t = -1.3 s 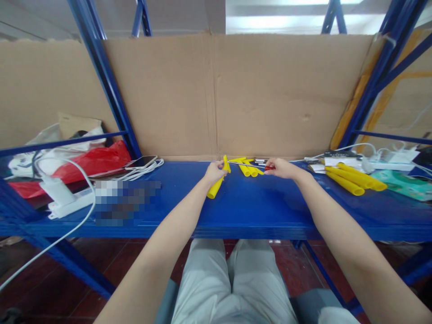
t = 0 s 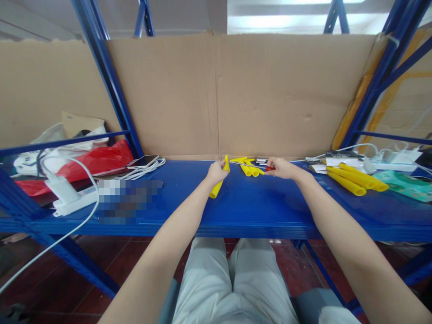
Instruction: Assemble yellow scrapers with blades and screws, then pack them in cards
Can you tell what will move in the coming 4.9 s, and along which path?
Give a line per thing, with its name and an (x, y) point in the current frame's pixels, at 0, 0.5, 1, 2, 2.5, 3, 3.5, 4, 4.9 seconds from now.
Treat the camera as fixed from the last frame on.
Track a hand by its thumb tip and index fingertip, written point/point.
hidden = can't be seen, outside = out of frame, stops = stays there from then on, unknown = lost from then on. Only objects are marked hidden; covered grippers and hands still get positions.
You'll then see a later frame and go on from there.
yellow scraper: (219, 181) (219, 181) (219, 181) (219, 180) (221, 180) (222, 180) (223, 182) (224, 182) (229, 185)
red-handled screwdriver: (265, 167) (264, 168) (266, 168) (270, 181) stops
left hand: (226, 171)/(229, 165) (226, 171)/(229, 165) (228, 172)/(226, 161) (228, 170)/(225, 162) (228, 171)/(224, 161) (230, 172)/(226, 162) (232, 177)/(229, 163) (231, 177)/(229, 164) (236, 178)/(238, 167)
right hand: (265, 173)/(269, 169) (265, 174)/(269, 169) (266, 174)/(271, 169) (277, 183)/(272, 178) (271, 171)/(271, 173) (270, 168)/(268, 171) (279, 165)/(277, 169) (276, 164)/(278, 166) (268, 160)/(275, 156)

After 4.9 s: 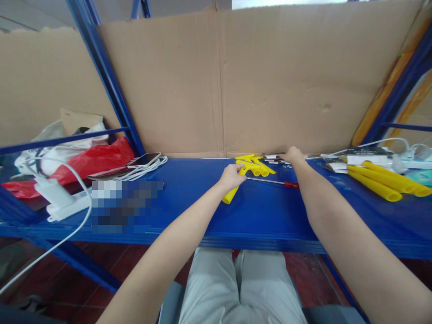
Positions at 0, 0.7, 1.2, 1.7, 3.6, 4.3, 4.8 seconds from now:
yellow scraper: (235, 186) (234, 185) (231, 178) (226, 165) (255, 167) (261, 173) (259, 174)
black and white packaging card: (278, 156) (266, 146) (265, 141) (262, 136) (246, 148) (252, 144) (251, 144)
left hand: (243, 178)/(246, 165) (243, 174)/(245, 169) (237, 167)/(238, 164) (227, 149)/(227, 148) unknown
right hand: (278, 157)/(286, 153) (274, 143)/(284, 140) (274, 146)/(282, 139) (272, 144)/(276, 144) (258, 152)/(262, 153) (263, 150)/(266, 151) (264, 149)/(266, 149)

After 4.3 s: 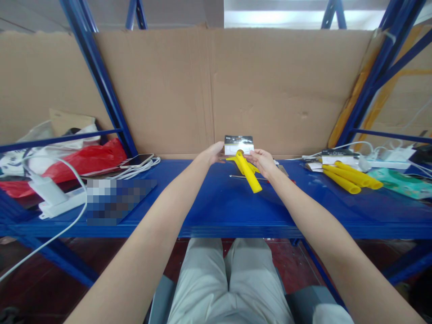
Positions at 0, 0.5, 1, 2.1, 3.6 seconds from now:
yellow scraper: (248, 172) (246, 173) (249, 175) (247, 180) (255, 177)
black and white packaging card: (239, 146) (239, 146) (240, 148) (230, 162) (234, 159)
left hand: (230, 144)/(232, 146) (229, 148)/(231, 147) (231, 150)/(234, 146) (225, 163)/(221, 156) (228, 157)/(226, 153)
right hand: (249, 152)/(251, 152) (250, 151)/(251, 151) (251, 153)/(253, 152) (237, 165)/(239, 162) (241, 169)/(231, 162)

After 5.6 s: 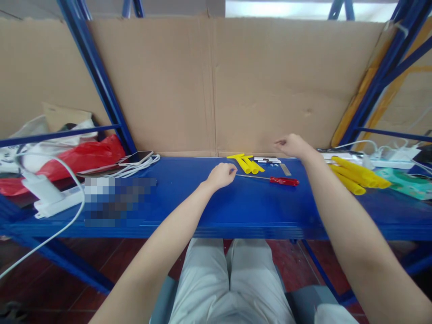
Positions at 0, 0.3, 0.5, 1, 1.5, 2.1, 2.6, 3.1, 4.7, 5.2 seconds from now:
red-handled screwdriver: (269, 178) (269, 178) (269, 178) (269, 178) (269, 178) (268, 182) (272, 182) (283, 182) stops
yellow scraper handle: (243, 164) (243, 164) (242, 164) (236, 167) (233, 168) (231, 168) (229, 167) (229, 168) (223, 169) (215, 176)
left hand: (234, 171)/(236, 173) (235, 172)/(238, 175) (233, 173)/(237, 176) (230, 174)/(233, 165) (231, 177)/(235, 169) (230, 174)/(232, 170) (226, 172)/(228, 172) (223, 174)/(228, 171) (217, 173)/(223, 166) (223, 176)/(228, 167)
right hand: (275, 145)/(272, 144) (248, 169)/(244, 164) (247, 172)/(243, 168) (241, 176)/(233, 171) (240, 177)/(231, 173) (243, 179)/(236, 180) (249, 179)/(246, 183) (267, 179)/(263, 181) unknown

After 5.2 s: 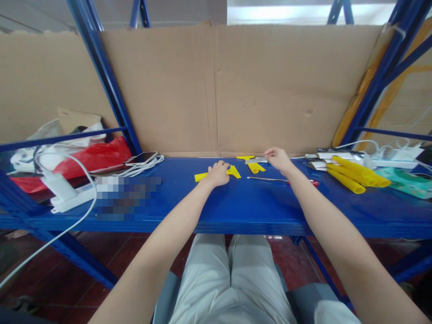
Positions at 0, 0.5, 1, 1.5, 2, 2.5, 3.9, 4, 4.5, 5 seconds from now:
yellow scraper handle: (217, 175) (218, 176) (222, 174) (224, 173) (224, 174) (225, 175) (227, 178) (227, 178) (227, 177) (224, 176)
metal scraper blade: (260, 155) (244, 169) (247, 166) (245, 166) (245, 166) (247, 168) (252, 174) (252, 174) (252, 169) (248, 169)
left hand: (225, 175)/(229, 166) (225, 176)/(235, 168) (229, 173)/(240, 168) (232, 172)/(243, 167) (232, 173)/(245, 168) (233, 175)/(247, 171) (242, 178)/(253, 173) (242, 178)/(253, 173) (241, 174)/(250, 168) (239, 173)/(245, 167)
right hand: (266, 157)/(263, 155) (252, 171)/(247, 168) (251, 172)/(252, 175) (249, 171)/(249, 173) (248, 172)/(249, 173) (246, 174)/(249, 175) (246, 165)/(249, 167) (246, 164)/(250, 166) (251, 161)/(251, 163) (270, 167)/(266, 166)

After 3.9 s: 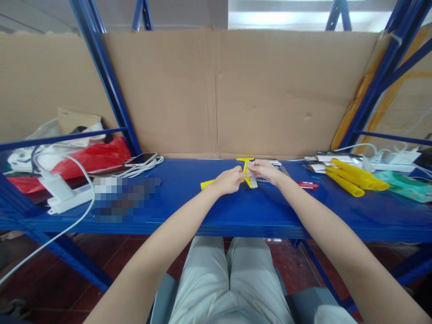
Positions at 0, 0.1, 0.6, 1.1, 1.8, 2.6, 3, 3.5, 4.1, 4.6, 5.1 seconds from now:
small yellow clamp plate: (260, 170) (260, 170) (260, 170) (260, 170) (260, 170) (265, 168) (272, 158) (262, 160) (250, 167) stops
left hand: (242, 180)/(252, 176) (242, 180)/(252, 175) (241, 176)/(250, 170) (238, 175)/(245, 169) (238, 176)/(245, 169) (238, 176)/(245, 168) (239, 177)/(245, 167) (239, 178)/(243, 166) (239, 178)/(245, 165) (240, 177)/(248, 170) (240, 177)/(247, 172)
right hand: (245, 167)/(249, 169) (246, 166)/(250, 169) (251, 163)/(251, 165) (269, 169)/(266, 168) (260, 171)/(261, 173) (271, 170)/(271, 169) (274, 154)/(273, 156) (264, 159)/(262, 159) (244, 162)/(256, 168) (250, 157)/(261, 163) (247, 160)/(258, 165)

